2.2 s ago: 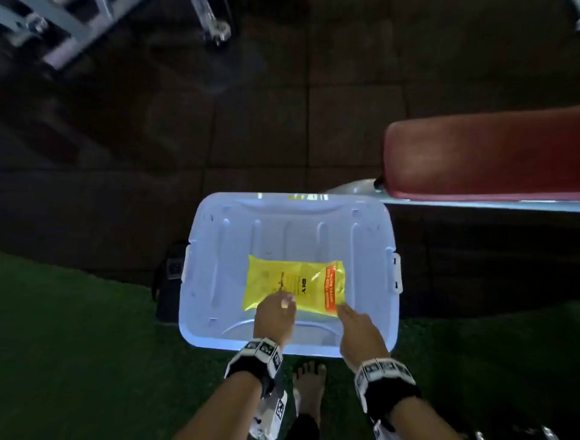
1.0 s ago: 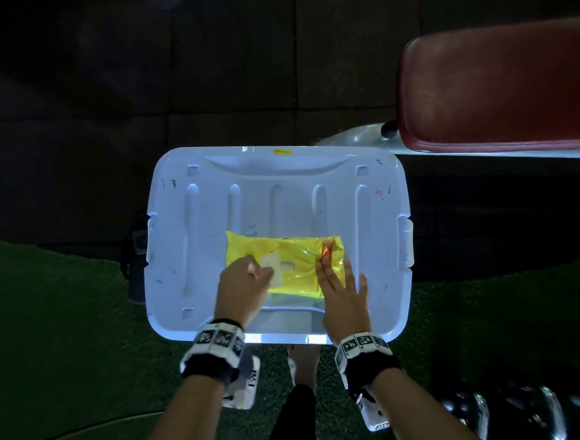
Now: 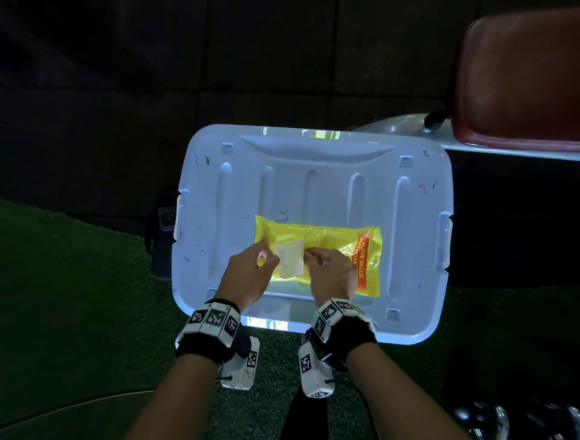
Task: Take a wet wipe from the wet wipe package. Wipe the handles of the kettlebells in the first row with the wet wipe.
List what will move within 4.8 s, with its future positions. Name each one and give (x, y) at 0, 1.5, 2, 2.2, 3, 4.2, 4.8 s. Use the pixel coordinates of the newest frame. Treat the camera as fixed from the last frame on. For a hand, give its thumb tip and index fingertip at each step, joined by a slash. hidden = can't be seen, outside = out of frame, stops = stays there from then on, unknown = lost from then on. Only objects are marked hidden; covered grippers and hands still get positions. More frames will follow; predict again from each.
yellow wet wipe package: (317, 254) (319, 255) (322, 257) (320, 256) (344, 282) hidden hidden
white wet wipe: hidden (331, 259) (393, 255) (391, 253) (491, 407) outside outside
left hand: (273, 257)/(270, 266) (273, 261)/(271, 271) (302, 261)/(300, 270) (337, 269)/(335, 261) (413, 353)/(420, 313) (461, 417)/(483, 406) (466, 428)/(479, 412)
right hand: (307, 251)/(308, 249) (367, 258)/(361, 260) (363, 258)/(361, 255) (360, 262)/(363, 265) (498, 407)/(497, 407) outside outside

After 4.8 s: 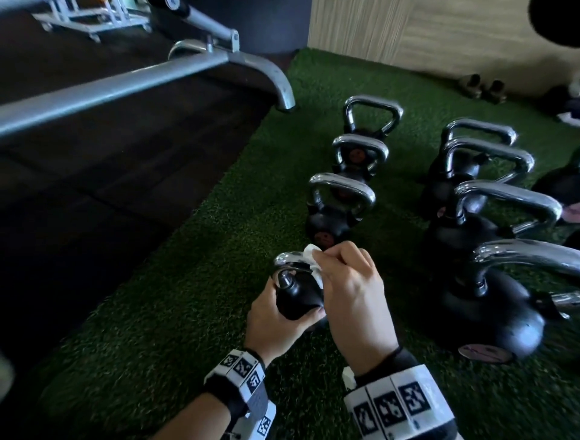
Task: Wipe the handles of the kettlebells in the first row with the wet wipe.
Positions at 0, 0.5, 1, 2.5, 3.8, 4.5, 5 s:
white wet wipe: (314, 259) (348, 270) (364, 285) (327, 251) (282, 253) (306, 237) (316, 231)
small black kettlebell with chrome handle: (299, 285) (311, 288) (312, 289) (332, 289) (316, 279) (309, 277) (309, 281)
left hand: (323, 313)/(301, 282) (326, 312)/(301, 278) (325, 312)/(299, 274) (319, 264)/(326, 239) (285, 263)/(277, 254) (305, 239)/(307, 236) (310, 239)/(309, 228)
right hand: (321, 274)/(310, 257) (358, 270)/(344, 258) (370, 289)/(368, 273) (320, 301)/(330, 290) (315, 309)/(326, 305) (308, 282)/(310, 271) (309, 283)/(306, 274)

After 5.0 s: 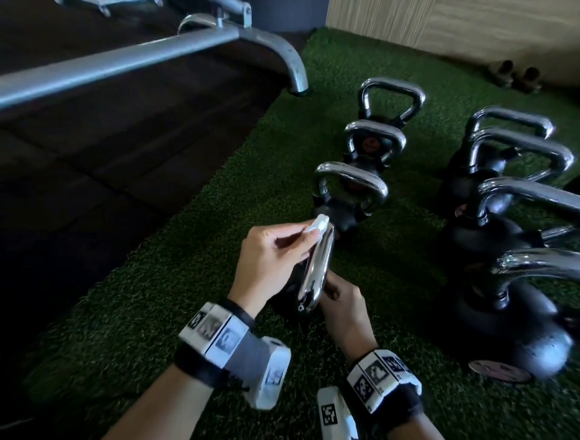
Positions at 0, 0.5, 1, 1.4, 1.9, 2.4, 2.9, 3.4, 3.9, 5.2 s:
white wet wipe: (318, 226) (304, 292) (282, 283) (294, 246) (345, 242) (318, 238) (316, 225) (302, 223) (290, 260) (302, 267)
small black kettlebell with chrome handle: (308, 279) (311, 276) (304, 276) (294, 279) (294, 279) (300, 271) (296, 267) (293, 255) (289, 251) (293, 270)
left hand: (311, 235)/(312, 222) (295, 305)/(296, 284) (278, 293)/(281, 273) (279, 248)/(287, 243) (277, 294)/(288, 239) (319, 312)/(298, 243) (316, 310)/(300, 241) (312, 299)/(306, 253) (308, 295)/(306, 264) (304, 310)/(308, 248)
right hand: (308, 282)/(306, 270) (308, 290)/(308, 277) (318, 278)/(321, 262) (302, 267)/(309, 231) (343, 242)/(345, 233) (316, 237)/(315, 226) (324, 228)/(317, 210) (317, 224)/(301, 209) (298, 265)/(293, 250) (289, 279)/(298, 261)

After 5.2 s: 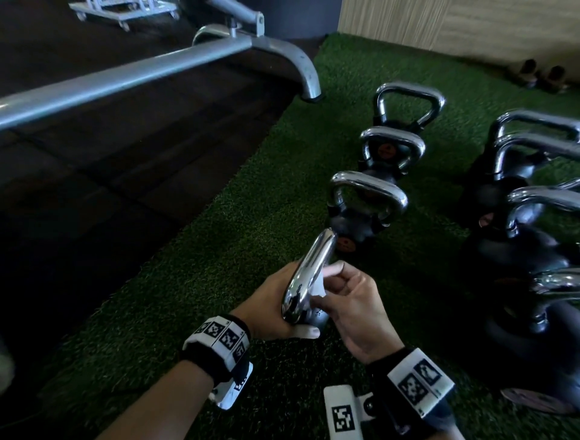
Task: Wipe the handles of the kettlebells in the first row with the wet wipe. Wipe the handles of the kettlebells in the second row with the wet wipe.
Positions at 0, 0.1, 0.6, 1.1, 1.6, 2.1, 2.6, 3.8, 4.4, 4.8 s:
white wet wipe: (318, 284) (322, 274) (335, 252) (337, 246) (340, 240) (381, 307) (420, 253) (375, 177) (386, 184) (406, 209)
small black kettlebell with chrome handle: (308, 286) (309, 286) (310, 286) (314, 288) (311, 290) (334, 284) (329, 272) (332, 254) stops
small black kettlebell with chrome handle: (362, 210) (362, 210) (362, 210) (362, 210) (362, 210) (362, 210) (362, 210) (358, 194) (361, 188) (364, 186)
left hand: (319, 327)/(323, 262) (319, 328)/(325, 261) (323, 331)/(316, 261) (327, 332)/(322, 257) (319, 326)/(302, 268) (310, 270)/(316, 225) (277, 254)/(306, 241) (335, 227)/(346, 213) (350, 221)/(351, 210) (350, 221)/(349, 213)
right hand: (304, 296)/(314, 277) (312, 278)/(323, 266) (332, 253)/(342, 254) (327, 256)/(334, 259) (335, 252)/(316, 230) (370, 314)/(371, 283) (403, 259)/(420, 234) (386, 181)/(373, 184) (393, 184)/(389, 173) (408, 212)/(410, 200)

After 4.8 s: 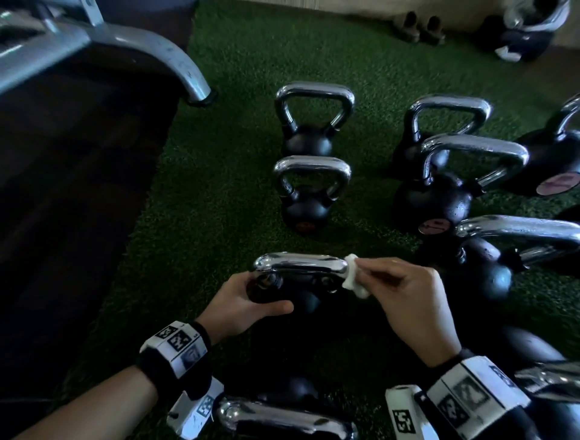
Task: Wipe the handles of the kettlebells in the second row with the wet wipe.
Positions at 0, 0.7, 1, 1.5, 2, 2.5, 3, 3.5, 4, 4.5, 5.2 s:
white wet wipe: (353, 276) (368, 247) (319, 225) (309, 254) (289, 265) (250, 271) (268, 257) (283, 248) (285, 235) (295, 268) (296, 306)
small black kettlebell with chrome handle: (299, 285) (301, 289) (301, 289) (311, 284) (305, 284) (303, 283) (304, 274) (301, 270) stops
left hand: (293, 307)/(287, 281) (243, 225)/(254, 213) (301, 201)/(324, 224) (310, 261)/(313, 229) (284, 279)/(291, 247) (244, 277)/(253, 255) (268, 252)/(276, 241) (280, 246)/(286, 243) (283, 233)/(293, 224) (290, 267)/(287, 260) (294, 308)/(297, 314)
right hand: (357, 277)/(356, 264) (373, 251)/(380, 224) (327, 233)/(333, 212) (345, 300)/(340, 267) (314, 296)/(323, 283) (316, 297)/(324, 286) (312, 320)/(326, 303) (305, 286)/(313, 262) (301, 285)/(312, 263) (299, 287)/(311, 267) (302, 287)/(311, 261)

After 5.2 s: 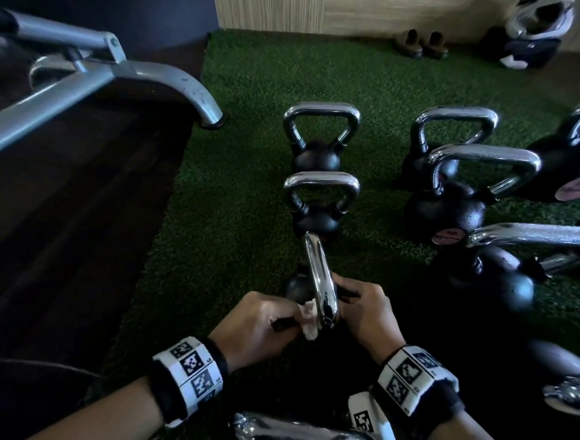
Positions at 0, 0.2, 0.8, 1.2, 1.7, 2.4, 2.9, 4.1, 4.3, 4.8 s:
white wet wipe: (310, 319) (303, 308) (307, 253) (347, 253) (330, 265) (327, 240) (319, 248) (306, 304) (308, 299) (321, 262)
small black kettlebell with chrome handle: (314, 284) (313, 283) (316, 295) (314, 287) (314, 286) (315, 278) (310, 272) (302, 283) (303, 283) (307, 284)
left hand: (308, 322)/(311, 328) (299, 310)/(301, 301) (299, 253)/(310, 261) (311, 347)/(297, 251) (320, 327)/(314, 254) (332, 320)/(316, 253) (325, 314)/(322, 261) (315, 330)/(310, 297) (313, 332)/(317, 294) (313, 330)/(321, 261)
right hand: (316, 301)/(324, 275) (327, 293)/(329, 274) (310, 270)/(315, 246) (345, 252)/(352, 244) (326, 264)/(328, 253) (329, 242)/(321, 228) (321, 255)/(314, 242) (298, 297)/(290, 296) (298, 296)/(294, 290) (307, 273)/(321, 262)

